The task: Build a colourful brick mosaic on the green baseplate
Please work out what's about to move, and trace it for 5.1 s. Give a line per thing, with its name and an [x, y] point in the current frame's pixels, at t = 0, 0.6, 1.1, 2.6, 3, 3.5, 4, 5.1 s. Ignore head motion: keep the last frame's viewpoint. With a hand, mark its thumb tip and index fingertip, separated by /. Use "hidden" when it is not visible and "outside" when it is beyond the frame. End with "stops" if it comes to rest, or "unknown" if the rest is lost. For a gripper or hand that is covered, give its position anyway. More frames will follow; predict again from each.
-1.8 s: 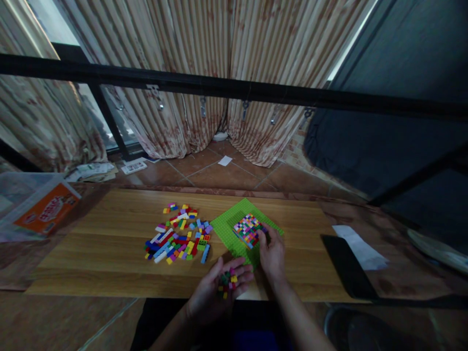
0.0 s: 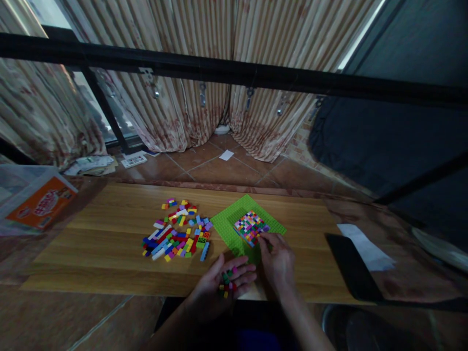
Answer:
right hand: [261, 237]/[258, 236] [260, 241]/[255, 236] [265, 249]/[262, 236] [259, 237]/[256, 235] [259, 234]/[261, 232] [256, 231]/[261, 231] [254, 268]/[251, 264] [265, 260]/[261, 252]

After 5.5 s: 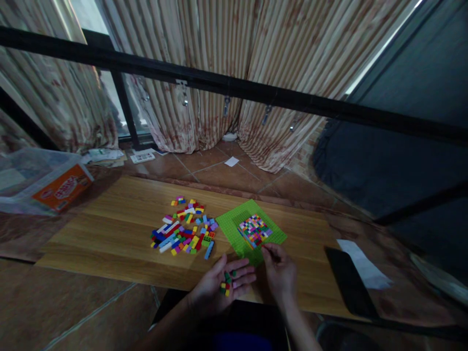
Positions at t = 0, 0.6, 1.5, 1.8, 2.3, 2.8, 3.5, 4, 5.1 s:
small pink brick: [263, 246] [261, 238] [266, 238] [264, 234] hidden hidden hidden hidden hidden
small green brick: hidden hidden hidden hidden hidden hidden [230, 273] [251, 258] [258, 237]
right hand: [264, 249]/[263, 247] [264, 241]/[261, 240] [268, 239]/[266, 239] [266, 236]/[268, 233] [264, 235]/[270, 228] [269, 237]/[271, 230] [237, 276]/[230, 268] [252, 265]/[250, 259] [261, 240]/[258, 238]

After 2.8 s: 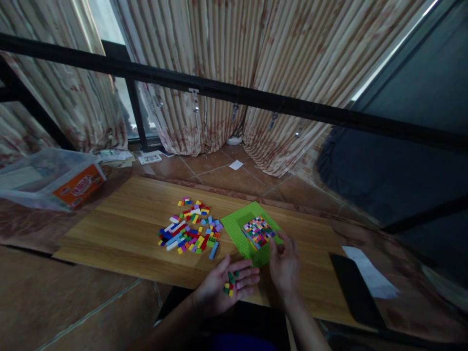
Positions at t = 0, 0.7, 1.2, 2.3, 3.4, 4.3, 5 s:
small green brick: hidden [234, 274] [255, 260] [262, 239] hidden hidden hidden
right hand: [273, 240]/[275, 233] [241, 277]/[234, 268] [256, 266]/[254, 261] [265, 242]/[262, 240] [265, 246]/[262, 244] [265, 241]/[258, 241] [267, 241]/[266, 239]

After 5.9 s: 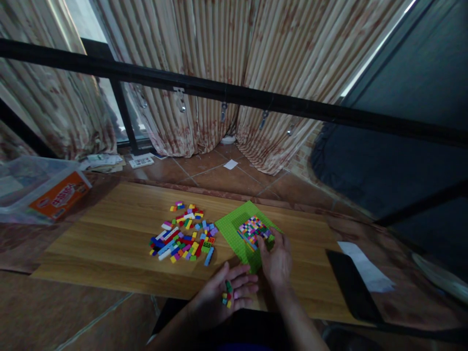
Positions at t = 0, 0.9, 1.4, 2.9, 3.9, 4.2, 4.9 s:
right hand: [260, 236]/[269, 229] [238, 293]/[229, 280] [250, 283]/[244, 279] [261, 242]/[261, 242] [230, 289]/[217, 285] [235, 280]/[230, 279] [260, 244]/[255, 241]

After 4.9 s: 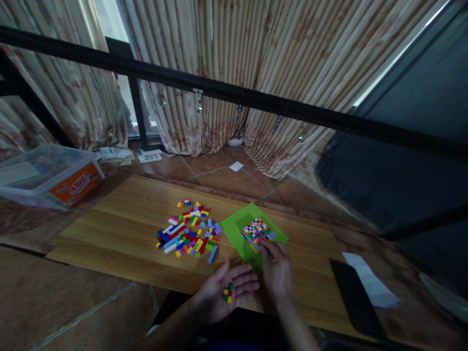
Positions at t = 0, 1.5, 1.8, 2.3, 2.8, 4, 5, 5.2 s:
small green brick: hidden hidden hidden hidden [265, 257] [262, 244] hidden hidden
right hand: [264, 246]/[259, 243] [269, 256]/[263, 246] [244, 291]/[234, 279] [232, 291]/[222, 281] [267, 265]/[262, 258] [263, 244]/[264, 244] [226, 302]/[229, 299] [228, 299]/[229, 299]

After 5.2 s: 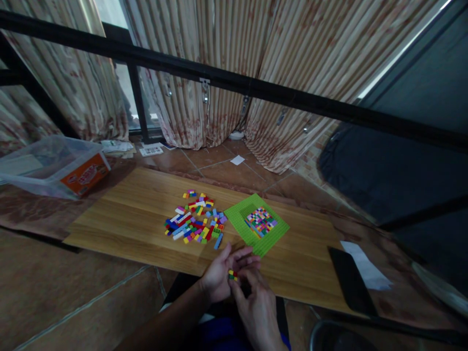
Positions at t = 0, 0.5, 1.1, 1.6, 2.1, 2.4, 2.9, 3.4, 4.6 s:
small yellow brick: hidden [244, 270] [265, 236] [262, 232] hidden hidden hidden hidden hidden
right hand: [234, 280]/[235, 280] [247, 273]/[238, 265] [268, 239]/[264, 236] [265, 234]/[263, 231] [264, 234]/[261, 231] [265, 235]/[262, 231] [240, 273]/[233, 264] [240, 266]/[233, 263] [264, 229]/[265, 231]

